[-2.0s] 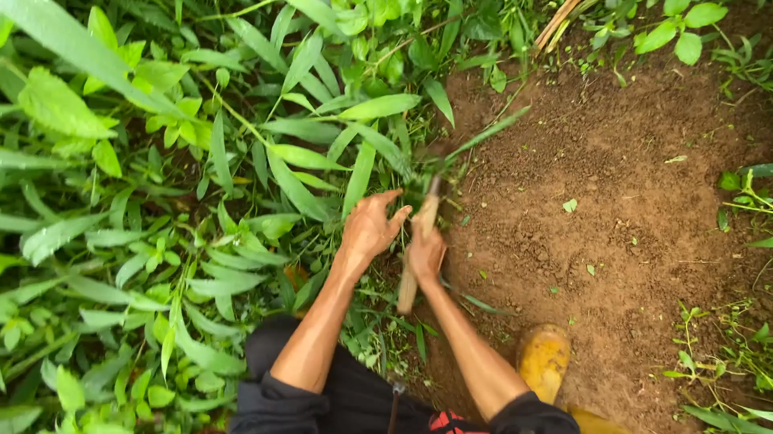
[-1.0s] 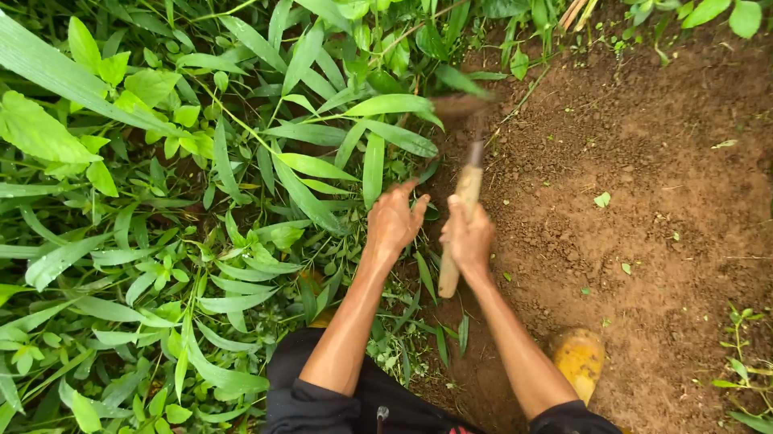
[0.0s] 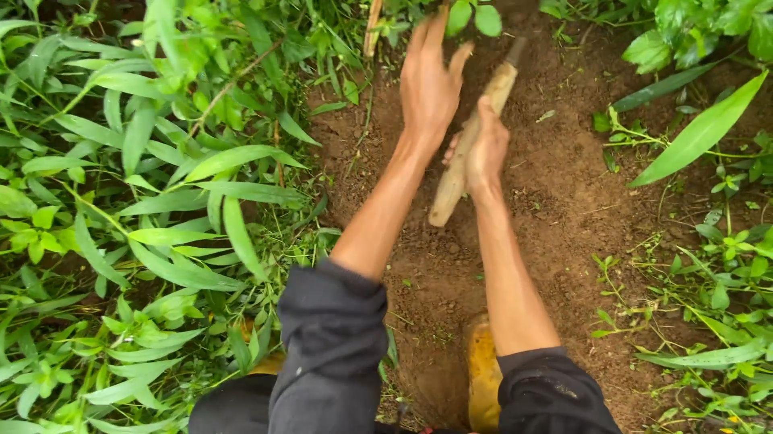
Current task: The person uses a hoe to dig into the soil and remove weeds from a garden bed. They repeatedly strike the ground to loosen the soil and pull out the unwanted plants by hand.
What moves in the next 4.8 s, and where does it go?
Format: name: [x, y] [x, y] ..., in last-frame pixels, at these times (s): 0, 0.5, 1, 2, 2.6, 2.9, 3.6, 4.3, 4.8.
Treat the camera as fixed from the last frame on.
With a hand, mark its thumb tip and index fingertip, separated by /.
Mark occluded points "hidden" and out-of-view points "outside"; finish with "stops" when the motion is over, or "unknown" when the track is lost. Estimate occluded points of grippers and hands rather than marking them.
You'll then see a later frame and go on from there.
wooden-handled hand hoe: [500, 84] [450, 142] [435, 84] [426, 92] [425, 102] [395, 144] [399, 108] [399, 111] [341, 180]
small weed with oval leaves: [472, 17] [486, 29] [288, 131] hidden hidden hidden hidden hidden hidden
long-stemmed weed with a pale heart-shaped leaf: hidden hidden hidden [212, 101] [285, 198] [277, 237] [252, 274] stops
left hand: [469, 44]/[444, 3] [435, 46]/[451, 31] [297, 139]/[290, 122] [338, 69]/[335, 57] [350, 118]/[352, 116] [328, 146]/[330, 140] [305, 237]/[278, 208] [332, 259]/[337, 244] [303, 263]/[308, 246]
right hand: [487, 102]/[461, 118] [440, 164]/[429, 176] [422, 106]/[408, 125] [410, 117]/[406, 127] [410, 126]/[405, 140] [386, 168]/[383, 179] [382, 131]/[384, 144] [382, 132]/[375, 144] [332, 200]/[333, 209]

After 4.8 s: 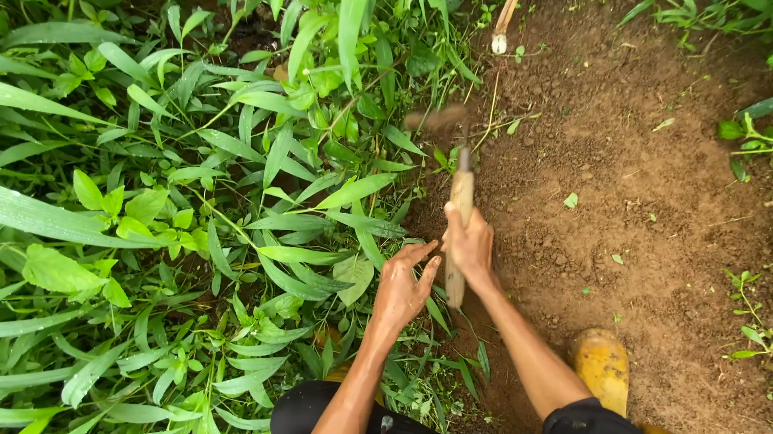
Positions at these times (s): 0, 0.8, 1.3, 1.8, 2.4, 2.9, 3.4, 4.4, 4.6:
wooden-handled hand hoe: [463, 188] [492, 184] [526, 159] [550, 107] [518, 126] [546, 181] [452, 256] [478, 241] [567, 225]
thin-stemmed leafy weed: hidden [426, 83] [426, 83] [419, 97] [427, 121] [417, 183] hidden hidden hidden
left hand: [433, 265]/[435, 250] [430, 257]/[428, 242] [451, 119]/[450, 95] [410, 112]/[414, 110] [431, 160]/[432, 159] [476, 169]/[457, 160] [419, 221]/[410, 201] [433, 227]/[429, 205] [440, 238]/[442, 216]
right hand: [455, 206]/[451, 217] [480, 206]/[466, 220] [513, 175]/[503, 194] [534, 135]/[525, 148] [508, 147]/[505, 164] [532, 200]/[515, 215] [443, 270]/[434, 285] [468, 253]/[449, 264] [550, 234]/[516, 239]

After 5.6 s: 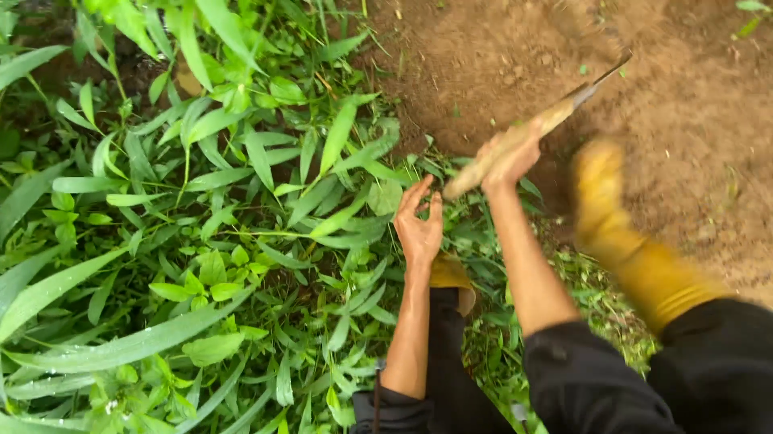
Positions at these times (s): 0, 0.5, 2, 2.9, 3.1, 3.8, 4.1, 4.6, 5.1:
wooden-handled hand hoe: [553, 116] [571, 149] [473, 164] [447, 6] [442, 7] [391, 93] [378, 99] [364, 113] [361, 119]
bunch of low grassy weeds: hidden hidden hidden [318, 40] [318, 40] [335, 115] [336, 120] [347, 132] [347, 130]
left hand: [437, 197]/[430, 176] [478, 218]/[475, 199] [436, 158]/[429, 135] outside outside [349, 121]/[337, 127] [347, 117]/[348, 126] [367, 140]/[359, 135] [365, 139]/[366, 131]
right hand: [547, 121]/[514, 131] [563, 151]/[535, 166] [465, 168]/[462, 176] [433, 34]/[435, 44] [431, 33]/[433, 45] [394, 118]/[394, 120] [383, 119]/[393, 116] [372, 136]/[378, 128] [365, 141]/[369, 138]

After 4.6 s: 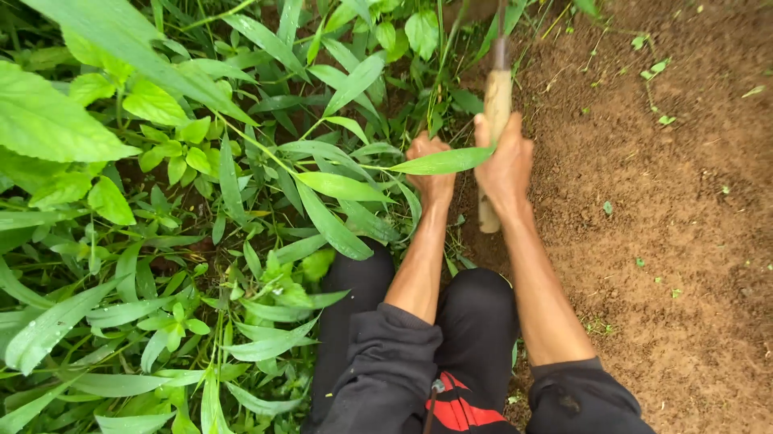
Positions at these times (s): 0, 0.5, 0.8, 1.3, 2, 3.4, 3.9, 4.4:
wooden-handled hand hoe: [498, 93] [492, 94] [461, 136] [459, 161] [450, 185] [471, 134] [460, 138] [478, 132]
bunch of low grassy weeds: [432, 118] [416, 132] [420, 143] [423, 132] [411, 134] [417, 139] stops
left hand: [439, 145]/[432, 138] [421, 155]/[424, 152] [409, 159]/[418, 151] [419, 153]/[421, 158] [412, 154]/[411, 158] [419, 165]/[417, 162] stops
right hand: [483, 121]/[489, 125] [474, 118]/[471, 126] [456, 173]/[455, 169] [448, 182]/[452, 194] [434, 197]/[433, 207] [452, 149]/[453, 154] [443, 155]/[449, 166] [456, 160]/[457, 160]

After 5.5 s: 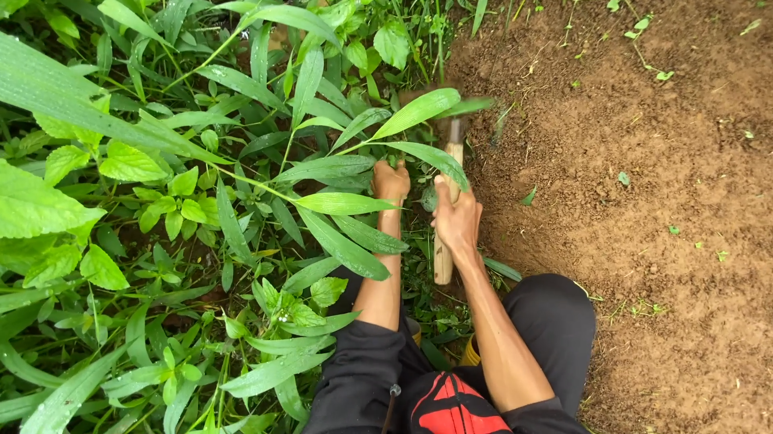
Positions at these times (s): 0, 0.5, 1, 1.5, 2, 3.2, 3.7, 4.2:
wooden-handled hand hoe: [453, 157] [453, 161] [437, 175] [438, 183] [423, 159] [418, 177] [426, 150] [432, 137]
bunch of low grassy weeds: [394, 157] [399, 169] [401, 165] [374, 164] hidden hidden hidden hidden
left hand: [400, 166]/[401, 175] [409, 177]/[409, 181] [417, 187]/[421, 193] [368, 176]/[372, 183] [391, 168]/[377, 158] [402, 162]/[394, 147] [400, 159]/[388, 144] [396, 159]/[386, 143]
right hand: [443, 185]/[444, 192] [443, 178]/[441, 183] [429, 199]/[432, 209] [433, 205]/[439, 210] [413, 175]/[427, 182] [415, 202]/[423, 201] [418, 163]/[426, 175] [423, 161]/[429, 169]

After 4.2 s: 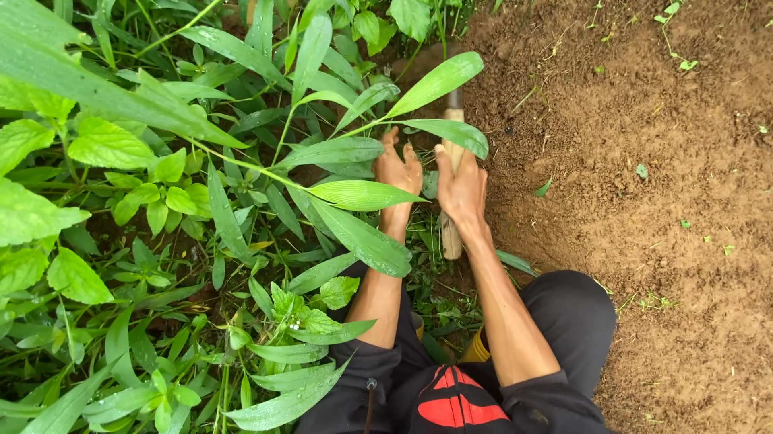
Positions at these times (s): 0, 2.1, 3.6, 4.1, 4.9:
wooden-handled hand hoe: [453, 127] [452, 161] [744, 53] [621, 163] [413, 243]
tall grass stalk with long leaves: [307, 189] [307, 189] [307, 189] [307, 189] [352, 164]
left hand: [407, 148]/[395, 130] [401, 145]/[388, 132] [496, 138]/[512, 77] [330, 187]/[316, 196] [306, 242]/[321, 227]
right hand: [443, 153]/[447, 161] [435, 186]/[436, 199] [730, 72]/[680, 104] [623, 196]/[602, 212] [410, 257]/[441, 272]

